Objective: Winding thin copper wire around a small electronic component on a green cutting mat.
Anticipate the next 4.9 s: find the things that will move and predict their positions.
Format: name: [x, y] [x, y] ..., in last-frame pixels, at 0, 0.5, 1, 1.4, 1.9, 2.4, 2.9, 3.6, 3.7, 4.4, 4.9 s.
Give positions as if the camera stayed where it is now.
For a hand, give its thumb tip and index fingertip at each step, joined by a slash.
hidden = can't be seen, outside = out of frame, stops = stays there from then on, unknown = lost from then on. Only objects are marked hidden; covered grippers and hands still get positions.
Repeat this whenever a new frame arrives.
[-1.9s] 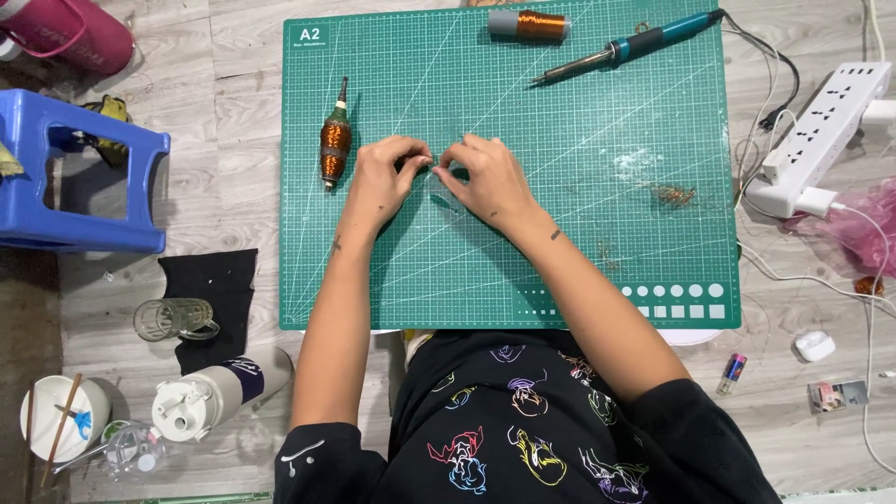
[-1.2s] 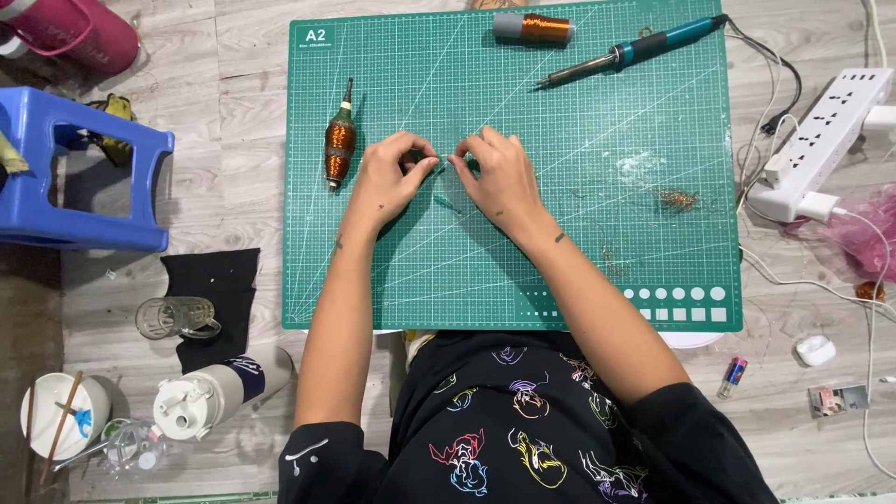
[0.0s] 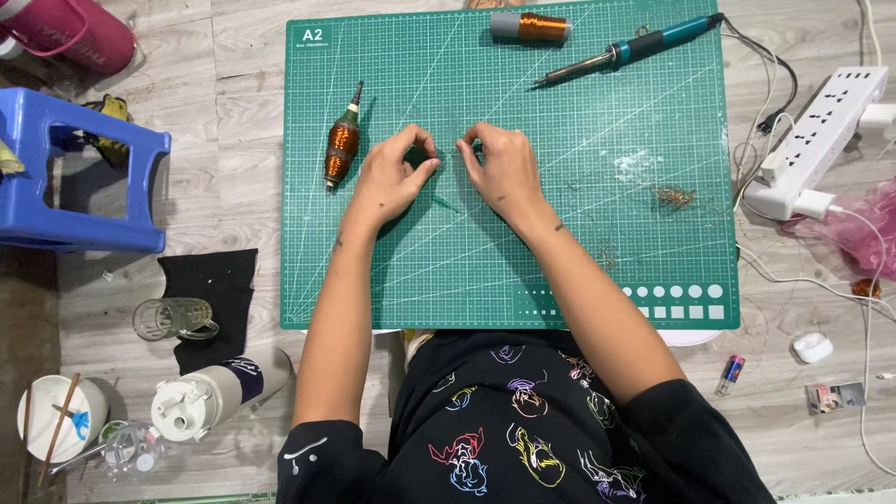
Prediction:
screwdriver wound with copper wire: [342, 143] [342, 143] [342, 143] [343, 136] [378, 143] [502, 153] [517, 159] [540, 180] [545, 184] [569, 228] [532, 215]
left hand: [430, 167]/[430, 158] [428, 165]/[431, 153] [318, 124]/[307, 99] [364, 137]/[336, 119] [403, 145]/[377, 125] [514, 167]/[503, 126] [528, 180]/[525, 147] [514, 195]/[534, 156] [517, 194]/[541, 160] [536, 242]/[548, 210] [504, 225]/[520, 209]
right hand: [467, 142]/[468, 147] [466, 144]/[470, 147] [475, 139]/[478, 143] [483, 148]/[478, 144] [534, 142]/[518, 138] [573, 223]/[597, 151] [552, 205]/[543, 200] [560, 207]/[549, 198] [564, 205]/[553, 194] [553, 207]/[544, 209] [555, 216]/[551, 223]

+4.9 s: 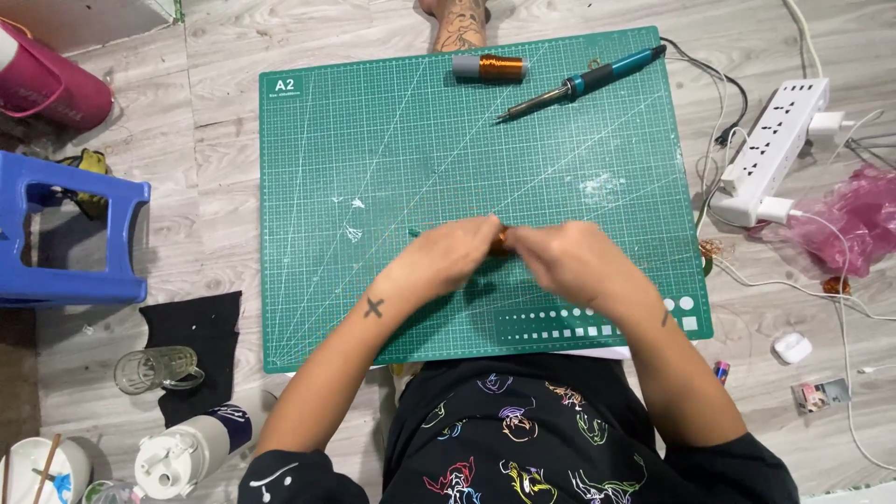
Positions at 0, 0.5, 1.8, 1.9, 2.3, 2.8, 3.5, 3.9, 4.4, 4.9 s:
screwdriver wound with copper wire: [500, 241] [474, 209] [432, 199] [426, 195] [406, 191] [400, 192] [405, 185] stops
left hand: [476, 251]/[489, 236] [455, 235]/[452, 215] [446, 208]/[432, 187] [438, 203]/[420, 180] [420, 199]/[397, 181] [418, 201]/[386, 182] [473, 212]/[472, 203] [465, 200]/[470, 191] [449, 188]/[449, 188] [453, 205]/[459, 207]
right hand: [519, 241]/[517, 247] [499, 257]/[499, 263] [469, 220]/[477, 226] [466, 218]/[476, 224] [456, 212]/[466, 218] [466, 216]/[468, 205] [519, 217]/[511, 187] [548, 180]/[541, 176] [548, 174]/[541, 173] [547, 168]/[543, 164]

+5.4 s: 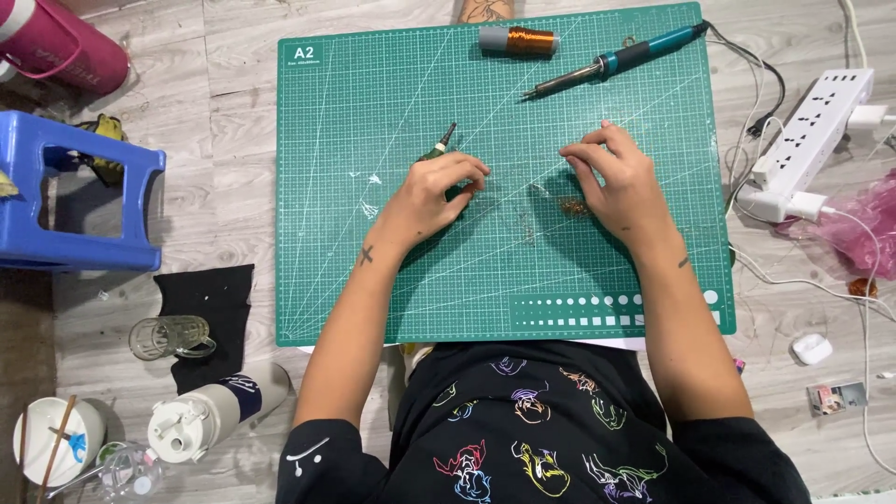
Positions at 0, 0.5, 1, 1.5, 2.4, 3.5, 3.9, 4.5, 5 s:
tangled clump of copper wire: [573, 207] [573, 207] [573, 207] [573, 207] [573, 207] [571, 209] [570, 216] [573, 225] [568, 208]
left hand: [474, 190]/[479, 188] [475, 182]/[484, 171] [471, 186]/[482, 176] [470, 180]/[476, 173] [465, 176]/[470, 169] [469, 192]/[471, 187] [475, 194]/[474, 195] [476, 186]/[481, 179] [471, 183]/[478, 178]
right hand: [569, 153]/[565, 149] [578, 146]/[569, 143] [580, 151]/[567, 151] [500, 219]/[494, 168] [625, 334]/[601, 311] [559, 228]/[565, 198] [556, 221]/[555, 204] [571, 247]/[568, 213] [635, 253]/[636, 216]

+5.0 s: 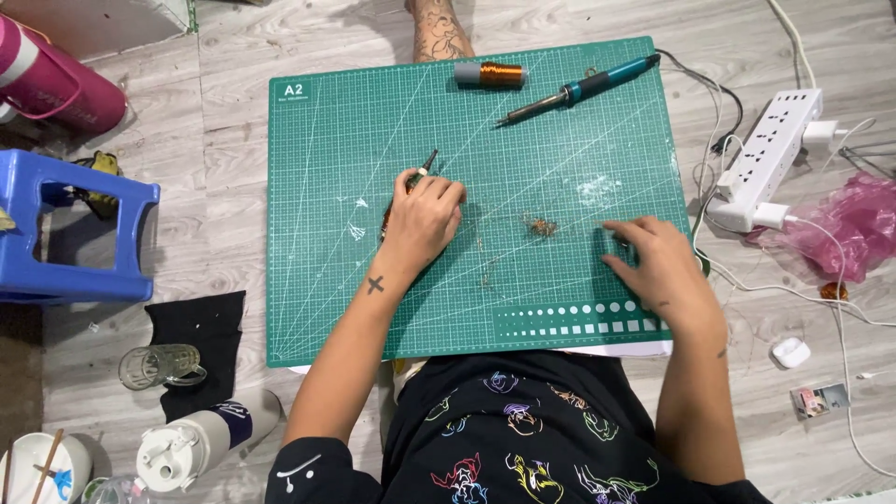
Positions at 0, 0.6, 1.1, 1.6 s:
left hand: [453, 204]/[458, 198] [452, 197]/[458, 199] [456, 223]/[479, 203] [512, 223]/[518, 202]
right hand: [605, 261]/[603, 228] [634, 270]/[645, 243] [558, 238]/[568, 205] [552, 240]/[562, 220]

